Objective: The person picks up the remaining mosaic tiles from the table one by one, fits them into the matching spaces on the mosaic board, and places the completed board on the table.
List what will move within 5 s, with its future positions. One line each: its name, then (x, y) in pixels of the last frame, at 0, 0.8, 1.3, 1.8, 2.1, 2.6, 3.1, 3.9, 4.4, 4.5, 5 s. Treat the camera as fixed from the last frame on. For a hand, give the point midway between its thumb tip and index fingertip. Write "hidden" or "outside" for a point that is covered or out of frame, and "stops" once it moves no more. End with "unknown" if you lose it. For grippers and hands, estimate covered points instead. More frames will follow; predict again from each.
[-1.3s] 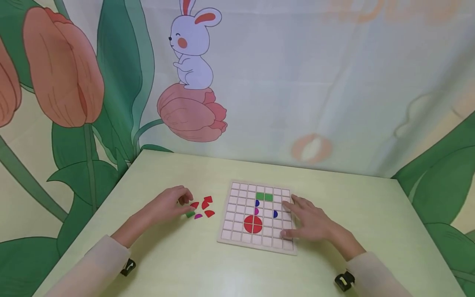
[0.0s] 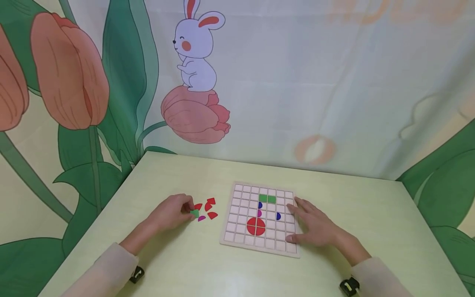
green square tile: (195, 214) (195, 214) (214, 204) (253, 193) (267, 194) (281, 197) (281, 199) stops
left hand: (197, 209) (197, 208) (216, 199) (252, 188) (264, 189) (277, 191) (277, 192) (278, 195) (278, 195) (278, 195) (265, 187)

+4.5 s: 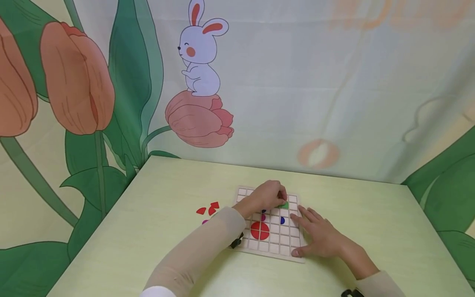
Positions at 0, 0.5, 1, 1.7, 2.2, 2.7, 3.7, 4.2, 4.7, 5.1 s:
magenta semicircle tile: (204, 222) (204, 222) (204, 222) (204, 222) (207, 220) (207, 221) (219, 215) (249, 203) (268, 198) (278, 203)
left hand: (282, 198) (268, 190) (235, 187) (210, 211) (211, 217) (210, 216) (221, 210) (248, 200) (266, 195) (276, 198)

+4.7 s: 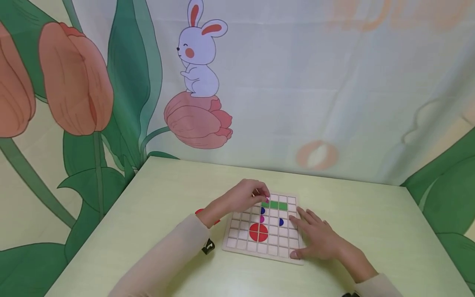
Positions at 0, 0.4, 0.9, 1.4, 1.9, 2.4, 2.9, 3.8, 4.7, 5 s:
magenta semicircle tile: (267, 200) (277, 204) (282, 212) stops
left hand: (265, 196) (275, 199) (280, 205) (279, 206) (280, 207) (279, 206) (265, 200) (231, 196) (217, 203) (218, 202)

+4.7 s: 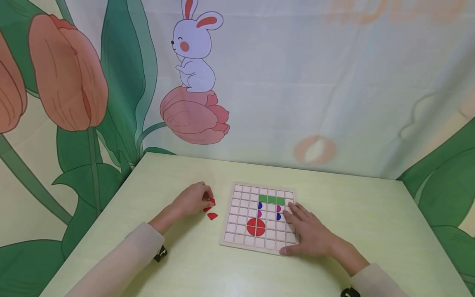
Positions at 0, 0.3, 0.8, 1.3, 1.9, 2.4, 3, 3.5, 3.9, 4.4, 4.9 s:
red quarter-circle tile: (212, 201) (212, 201) (220, 195) (235, 195) (254, 199) (266, 214) (271, 221) (272, 225) stops
left hand: (214, 199) (215, 198) (221, 193) (236, 191) (254, 192) (265, 206) (271, 213) stops

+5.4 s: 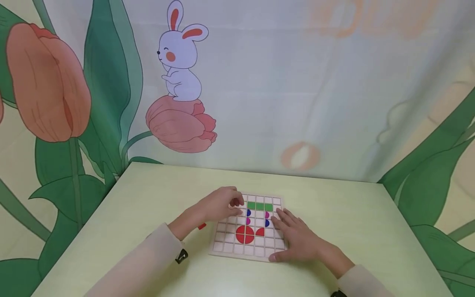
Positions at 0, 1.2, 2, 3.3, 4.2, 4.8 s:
red quarter-circle tile: hidden (183, 209) (186, 214) (235, 210) (266, 228) (269, 233)
left hand: (242, 205) (193, 209) (192, 212) (235, 204) (264, 219) (266, 222)

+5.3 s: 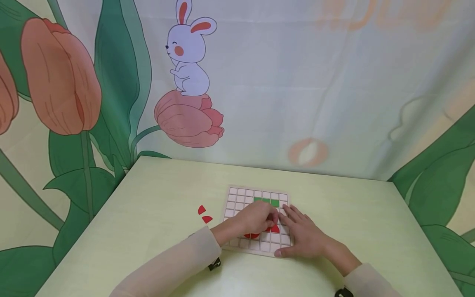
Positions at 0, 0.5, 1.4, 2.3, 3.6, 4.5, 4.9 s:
red quarter-circle tile: (201, 210) (201, 210) hidden (202, 209) (200, 209) (260, 224) (269, 233)
left hand: (271, 219) (271, 220) (230, 201) (205, 206) (206, 203) (258, 217) (266, 225)

